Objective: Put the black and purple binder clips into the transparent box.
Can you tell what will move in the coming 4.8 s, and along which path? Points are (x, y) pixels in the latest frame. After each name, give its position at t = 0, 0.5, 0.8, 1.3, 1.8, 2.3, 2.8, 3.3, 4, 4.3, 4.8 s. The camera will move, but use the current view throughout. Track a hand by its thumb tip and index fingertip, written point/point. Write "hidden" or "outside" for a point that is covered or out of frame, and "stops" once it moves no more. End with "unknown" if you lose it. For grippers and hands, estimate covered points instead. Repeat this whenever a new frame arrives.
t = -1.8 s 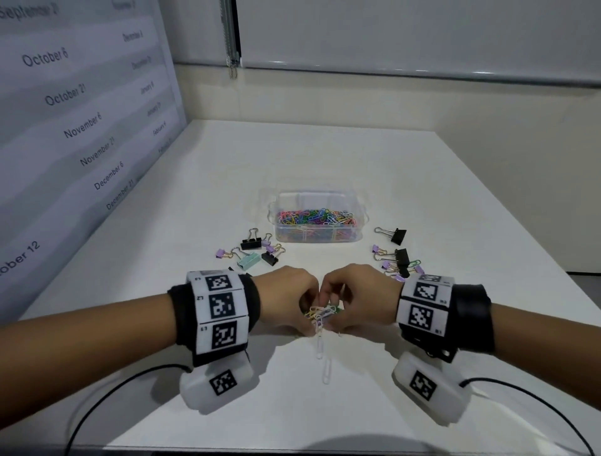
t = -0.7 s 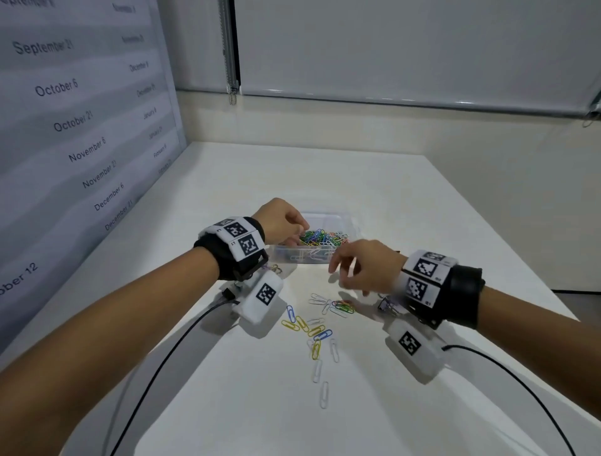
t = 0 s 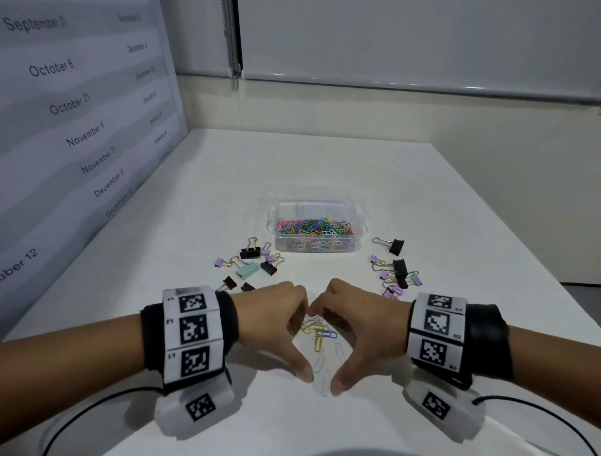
red paper clip: hidden hidden hidden hidden hidden (345, 316) (345, 316) (345, 316) (347, 337) hidden hidden
bunch of colored paper clips: (318, 330) (321, 342) (334, 333) (342, 322) (343, 325) hidden hidden hidden hidden hidden hidden
left hand: (315, 375)/(306, 319) (315, 345)/(309, 330) (310, 333)/(306, 333) (301, 228)/(306, 229) (306, 232)/(317, 229) (295, 346)/(309, 293) (316, 334)/(325, 307) (327, 356)/(332, 318) (320, 349)/(314, 331) (308, 349)/(309, 346) (300, 329)/(302, 337)
right hand: (330, 391)/(306, 313) (326, 344)/(316, 334) (349, 340)/(336, 330) (354, 327)/(343, 324) (357, 323)/(351, 325) (331, 226)/(324, 219) (343, 325)/(330, 310) (347, 297)/(330, 299) (335, 356)/(324, 337) (347, 346)/(339, 339) (354, 333)/(341, 329)

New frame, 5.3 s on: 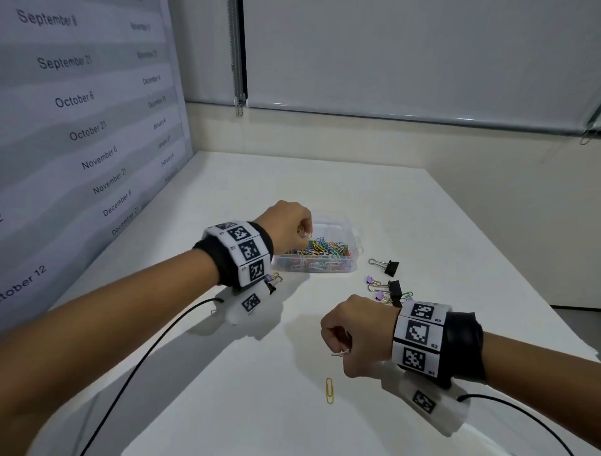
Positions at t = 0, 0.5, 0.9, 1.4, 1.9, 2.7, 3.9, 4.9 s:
large black binder clip: (390, 268) (390, 268) (390, 268) (390, 268) (390, 268) (390, 268) (390, 268) (388, 288)
small purple binder clip: (220, 281) (220, 281) (220, 281) (220, 281) hidden hidden (250, 308) (255, 314)
yellow paper clip: (330, 390) (330, 390) (330, 390) (329, 391) (314, 243) hidden hidden hidden
left hand: (307, 239)/(309, 235) (304, 252)/(318, 251) (325, 407)/(341, 389) (326, 380)/(321, 377) (310, 239)/(314, 239) (306, 253)/(313, 240) (246, 310)/(266, 283) (271, 274)/(261, 265)
right hand: (353, 357)/(343, 352) (349, 257)/(346, 252) (342, 270)/(335, 263) (359, 358)/(351, 347) (359, 353)/(354, 348) (364, 238)/(356, 237) (410, 294)/(408, 297) (389, 296)/(377, 279)

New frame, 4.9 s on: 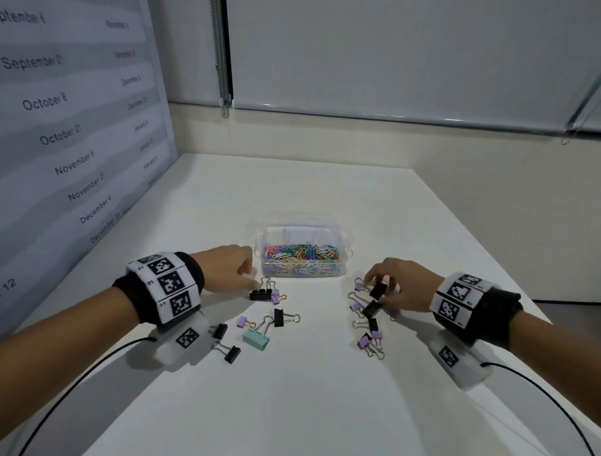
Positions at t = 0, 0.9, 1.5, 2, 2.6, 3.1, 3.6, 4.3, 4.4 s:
transparent plastic box: (303, 251) (303, 251) (341, 250) (307, 264) (305, 255) stops
mint green binder clip: (256, 338) (256, 338) (256, 338) (256, 338) (256, 338) (305, 341) (332, 317) hidden hidden
black binder clip: (231, 354) (231, 354) (231, 354) (250, 351) (252, 351) (279, 364) stops
black binder clip: (220, 331) (220, 331) (220, 331) (243, 336) (243, 330) hidden hidden hidden hidden
large black binder clip: (261, 294) (261, 294) (261, 294) (261, 294) (261, 294) (280, 295) (293, 296) stops
large black binder clip: (377, 291) (337, 326) (337, 326) (337, 326) (336, 328) (326, 316) (341, 296) (330, 231) (327, 237)
small purple binder clip: (364, 342) (364, 342) (364, 342) (364, 342) (364, 412) hidden hidden hidden hidden
left hand: (258, 279)/(248, 270) (269, 279)/(264, 237) (237, 302)/(238, 266) (253, 349)/(269, 299) (260, 385)/(284, 279) (302, 359)/(301, 315) (285, 333)/(281, 323) (275, 317)/(275, 312) (275, 316)/(273, 310)
right hand: (379, 299)/(366, 281) (358, 267)/(343, 247) (385, 261)/(386, 269) (349, 284)/(339, 279) (379, 434)/(329, 306) (316, 355)/(305, 314) (337, 320)/(330, 311) (335, 230)/(327, 223) (340, 229)/(329, 223)

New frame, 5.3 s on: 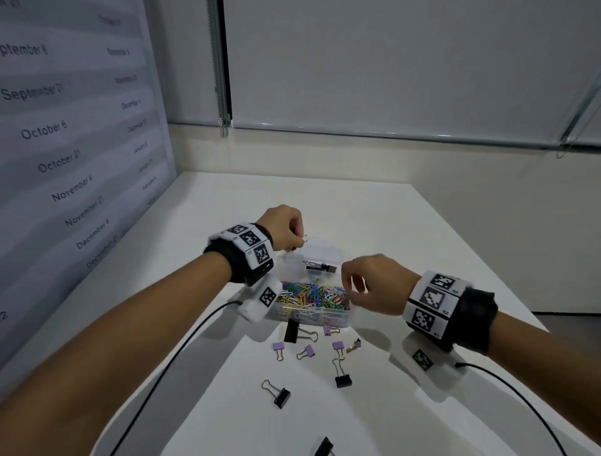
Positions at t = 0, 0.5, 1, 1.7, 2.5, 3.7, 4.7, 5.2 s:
black binder clip: (324, 447) (324, 447) (324, 447) (324, 447) (324, 447) (324, 447) (318, 428) (321, 392)
large black binder clip: (293, 331) (293, 331) (293, 346) (286, 362) (282, 236) (280, 256) (280, 256) hidden
small purple binder clip: (278, 347) (278, 347) (278, 347) (278, 347) (278, 347) (266, 384) (275, 336) (288, 244)
small purple binder clip: (328, 330) (328, 330) (328, 330) (328, 330) (328, 330) (334, 381) hidden hidden
left hand: (299, 240)/(300, 236) (297, 283)/(295, 279) (290, 414)/(303, 346) (281, 366)/(293, 371) (285, 228)/(292, 228) (268, 388)/(263, 382) (273, 334)/(280, 344) (286, 242)/(289, 242)
right hand: (347, 289)/(347, 290) (344, 371)/(340, 334) (333, 423)/(307, 353) (361, 378)/(352, 374) (340, 258)/(340, 254) (337, 363)/(319, 366) (321, 426)/(307, 415) (313, 405)/(311, 388)

